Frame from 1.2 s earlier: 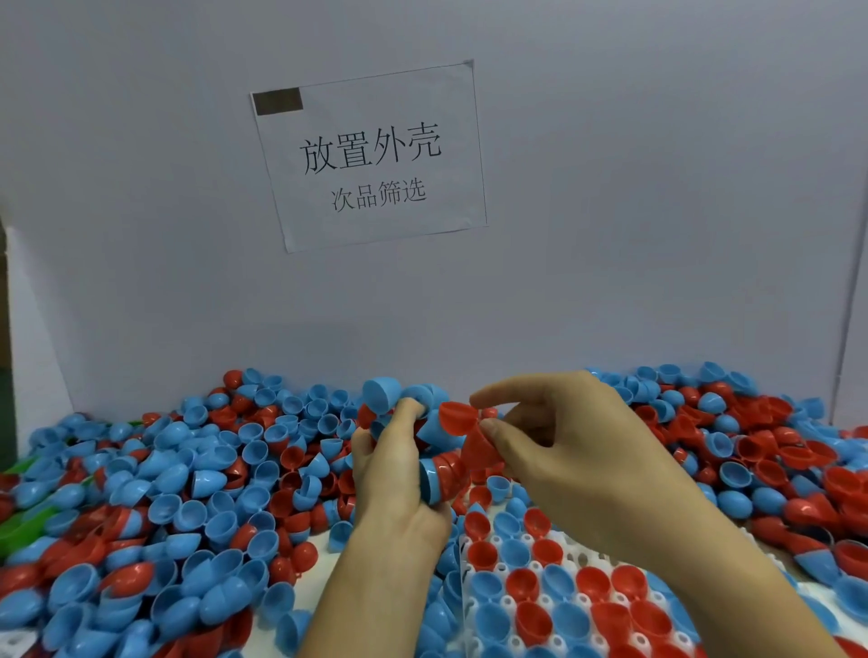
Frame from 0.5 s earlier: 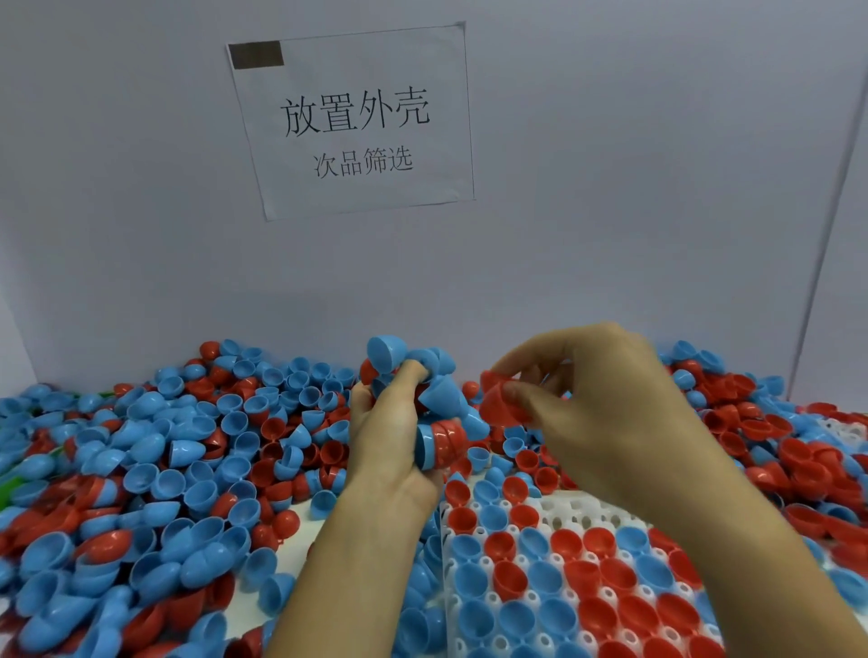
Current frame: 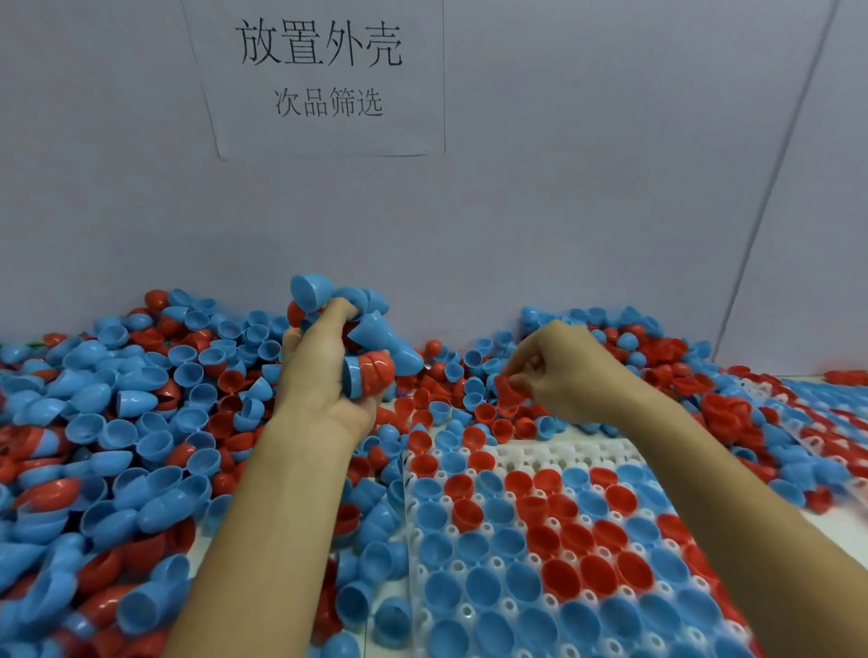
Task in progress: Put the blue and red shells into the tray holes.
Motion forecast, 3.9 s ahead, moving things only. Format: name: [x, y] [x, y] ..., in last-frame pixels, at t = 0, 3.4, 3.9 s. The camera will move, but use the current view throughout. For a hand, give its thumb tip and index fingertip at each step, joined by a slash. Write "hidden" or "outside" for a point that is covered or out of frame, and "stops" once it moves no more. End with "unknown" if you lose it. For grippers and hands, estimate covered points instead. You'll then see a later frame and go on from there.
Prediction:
handful of blue and red shells: [350, 332] hidden [418, 344]
blue shell: [406, 361] hidden [471, 372]
red shell: [378, 370] hidden [437, 390]
blue shell: [353, 377] hidden [410, 394]

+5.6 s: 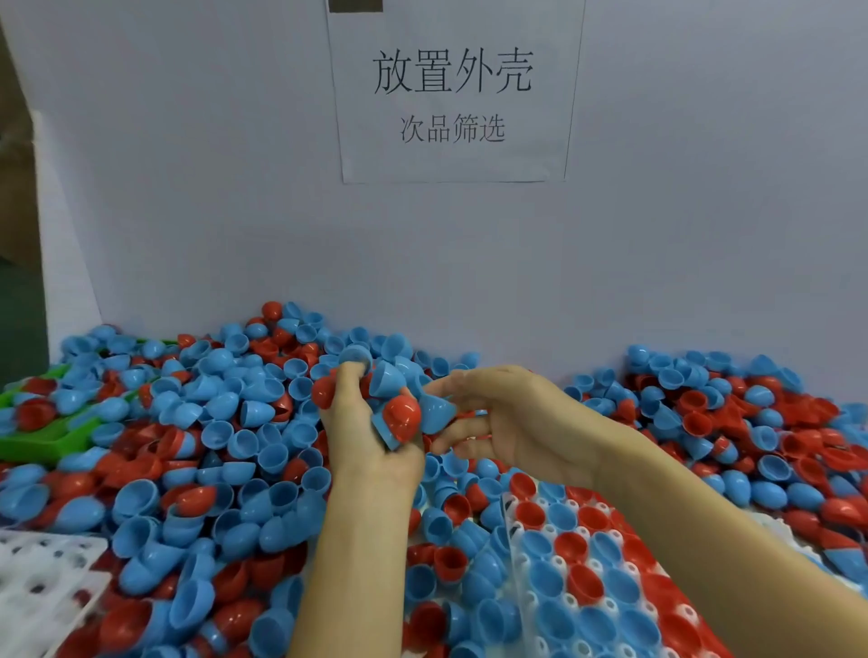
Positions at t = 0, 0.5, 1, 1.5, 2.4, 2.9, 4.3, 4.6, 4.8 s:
handful of blue and red shells: [380, 393] [428, 398] [476, 403] [470, 403] [472, 406] [475, 405] hidden [476, 412] [476, 413]
blue shell: [435, 412] [498, 433] [655, 506] [650, 516] hidden hidden hidden hidden hidden
pair of red shells: hidden hidden hidden hidden [616, 484] [623, 454] [603, 472] [644, 510] [446, 239]
red shell: [403, 415] [449, 429] [495, 442] [489, 441] [490, 441] [495, 443] hidden [502, 445] [499, 446]
blue shell: [384, 430] [427, 439] [471, 448] [465, 447] [467, 447] [472, 447] hidden [479, 449] [477, 452]
right hand: [442, 386]/[415, 401] [499, 424]/[489, 421] [653, 497]/[654, 502] [665, 508]/[685, 514] [622, 490]/[618, 498] [614, 463]/[605, 453] [620, 484]/[591, 457] [619, 513]/[602, 499] [513, 347]/[512, 219]

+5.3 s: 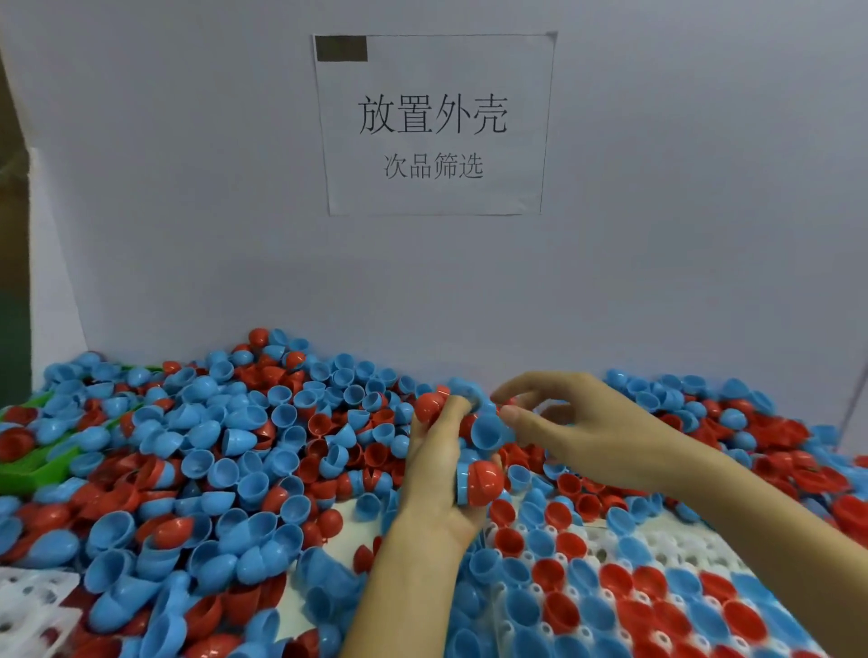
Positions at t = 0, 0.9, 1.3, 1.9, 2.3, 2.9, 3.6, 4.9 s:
handful of blue and red shells: [465, 434] [478, 449] [468, 440] [459, 441] [468, 445] [472, 446] [499, 449] [453, 450]
blue shell: [488, 430] [511, 439] [510, 417] [603, 461] [596, 526] hidden hidden hidden
red shell: [486, 482] [498, 494] [491, 492] [479, 484] [485, 488] [490, 489] [553, 481] [620, 460]
red shell: hidden hidden hidden hidden hidden hidden [531, 486] [488, 479]
blue shell: [462, 483] [474, 493] [468, 490] [456, 485] [462, 489] [467, 487] [518, 489] [470, 480]
left hand: [480, 394]/[487, 395] [507, 403]/[498, 395] [493, 389]/[503, 393] [479, 401]/[472, 412] [489, 402]/[484, 405] [492, 401]/[492, 402] [528, 398]/[530, 408] [461, 407]/[461, 411]
right hand: [496, 410]/[483, 400] [506, 423]/[500, 421] [523, 402]/[497, 391] [593, 449]/[588, 448] [619, 530]/[620, 543] [582, 457]/[561, 468] [546, 499]/[541, 463] [619, 439]/[579, 468]

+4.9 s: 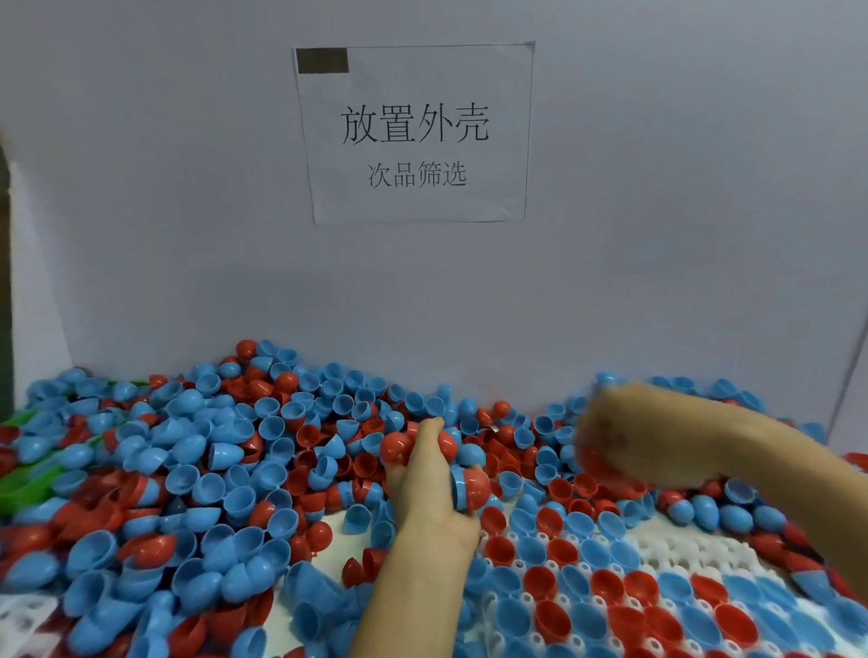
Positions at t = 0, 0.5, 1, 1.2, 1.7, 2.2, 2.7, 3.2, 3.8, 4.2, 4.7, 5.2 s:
handful of blue and red shells: [441, 459] [447, 461] [438, 457] [438, 457] [444, 455] [446, 451] [465, 444] [464, 450] [480, 445] [509, 448] [494, 444] [489, 455]
red shell: [476, 487] [488, 488] [512, 457] [528, 470] [294, 271] hidden hidden hidden hidden hidden hidden hidden
blue shell: [458, 488] [470, 489] [461, 483] [463, 484] [472, 487] [470, 480] [501, 485] [658, 517] [643, 530] hidden hidden hidden
blue shell: hidden hidden hidden hidden hidden hidden hidden hidden hidden [543, 438] [560, 424] [544, 489]
blue shell: hidden hidden hidden hidden hidden hidden hidden hidden hidden hidden [573, 455] [581, 481]
left hand: [448, 414]/[449, 419] [458, 411]/[460, 417] [440, 416]/[439, 424] [442, 414]/[443, 422] [458, 417]/[464, 421] [457, 408]/[475, 412] [492, 415]/[493, 421] [479, 415]/[473, 418] [499, 412]/[500, 422] [537, 422]/[542, 423] [520, 417]/[524, 424] [522, 428]/[523, 428]
right hand: [605, 443]/[566, 473] [487, 517]/[474, 460] [519, 462]/[499, 433] [525, 460]/[509, 455] [489, 437]/[474, 391] [497, 492]/[489, 449] [513, 487]/[483, 481] [644, 504]/[636, 493] [641, 531]/[625, 515] [529, 475]/[525, 413] [572, 433]/[549, 398] [563, 477]/[521, 441]

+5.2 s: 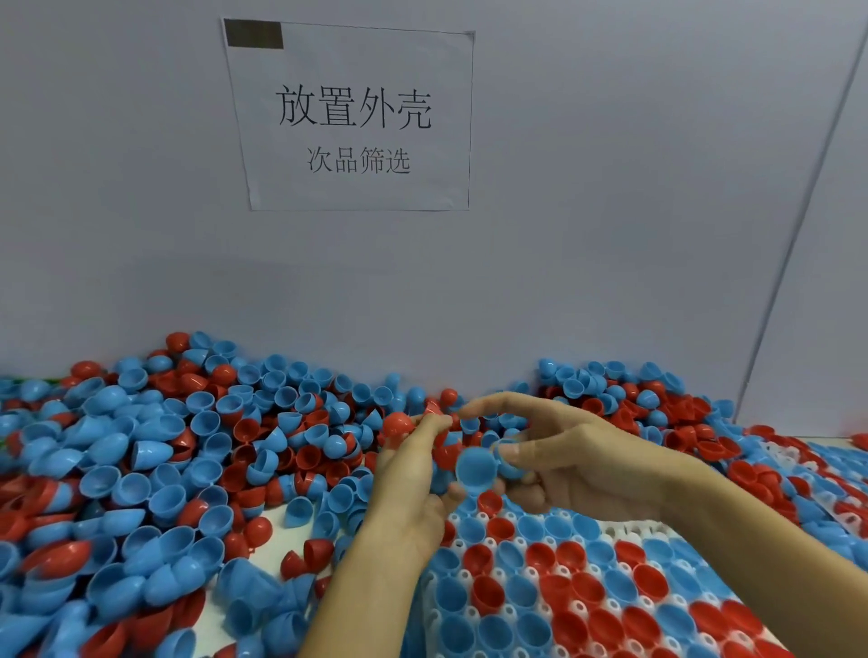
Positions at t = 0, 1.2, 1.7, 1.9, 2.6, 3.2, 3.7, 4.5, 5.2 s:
handful of blue and red shells: [429, 440] [427, 441] [418, 436] [417, 435] [422, 438] [469, 434] [468, 429] [453, 425] [461, 433]
blue shell: [476, 468] [518, 420] [614, 502] [602, 503] hidden hidden hidden hidden hidden
blue shell: [510, 459] hidden hidden hidden [603, 503] hidden hidden hidden hidden
red shell: hidden hidden hidden hidden hidden [490, 415] [482, 418] [465, 413] [484, 411]
left hand: [460, 412]/[463, 413] [453, 414]/[450, 420] [444, 408]/[440, 409] [446, 409]/[442, 409] [448, 410]/[448, 413] [505, 435]/[502, 416] [502, 412]/[492, 393] [454, 409]/[463, 396] [470, 415]/[481, 398]
right hand: [493, 456]/[456, 424] [524, 405]/[522, 406] [612, 488]/[598, 486] [603, 511]/[589, 505] [599, 506]/[586, 496] [503, 409]/[490, 401] [492, 405]/[494, 408] [477, 412]/[489, 428] [499, 430]/[478, 414]

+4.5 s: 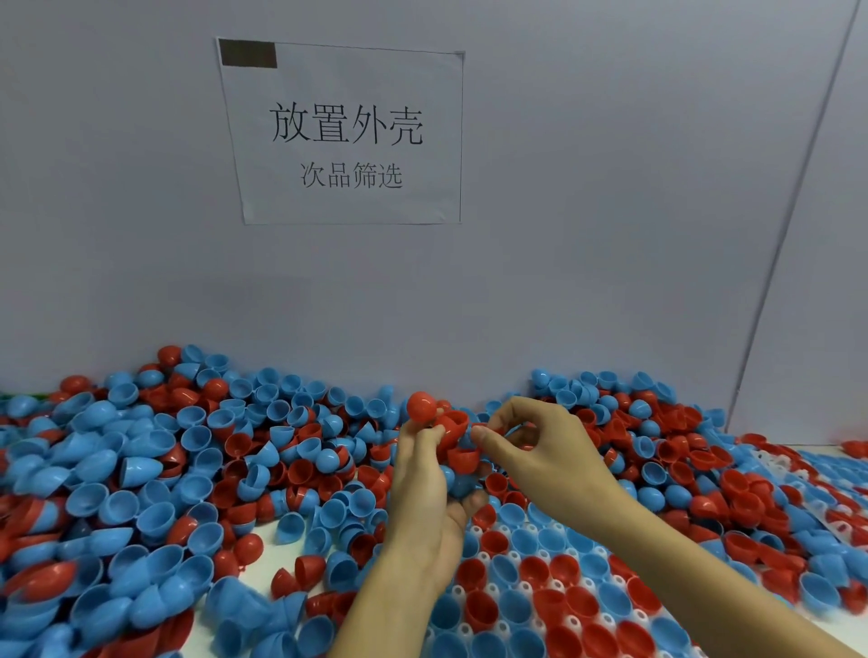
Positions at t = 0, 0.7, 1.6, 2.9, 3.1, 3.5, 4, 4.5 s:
handful of blue and red shells: [445, 438] [453, 446] [444, 444] [568, 459] [555, 441] [549, 440] [532, 443] [524, 438]
red shell: [457, 426] [476, 424] [614, 513] hidden hidden hidden hidden hidden
blue shell: hidden hidden hidden [598, 484] [590, 461] [577, 450] [566, 426] [552, 420]
left hand: [445, 422]/[455, 409] [462, 428]/[472, 411] [455, 424]/[460, 416] [589, 447]/[588, 421] [560, 419]/[576, 412] [560, 416]/[577, 415] [546, 419]/[551, 412] [536, 414]/[543, 425]
right hand: [469, 425]/[481, 441] [491, 443]/[470, 427] [625, 521]/[604, 513] [583, 466]/[579, 447] [592, 447]/[589, 425] [587, 436]/[573, 431] [569, 416]/[587, 418] [570, 451]/[547, 429]

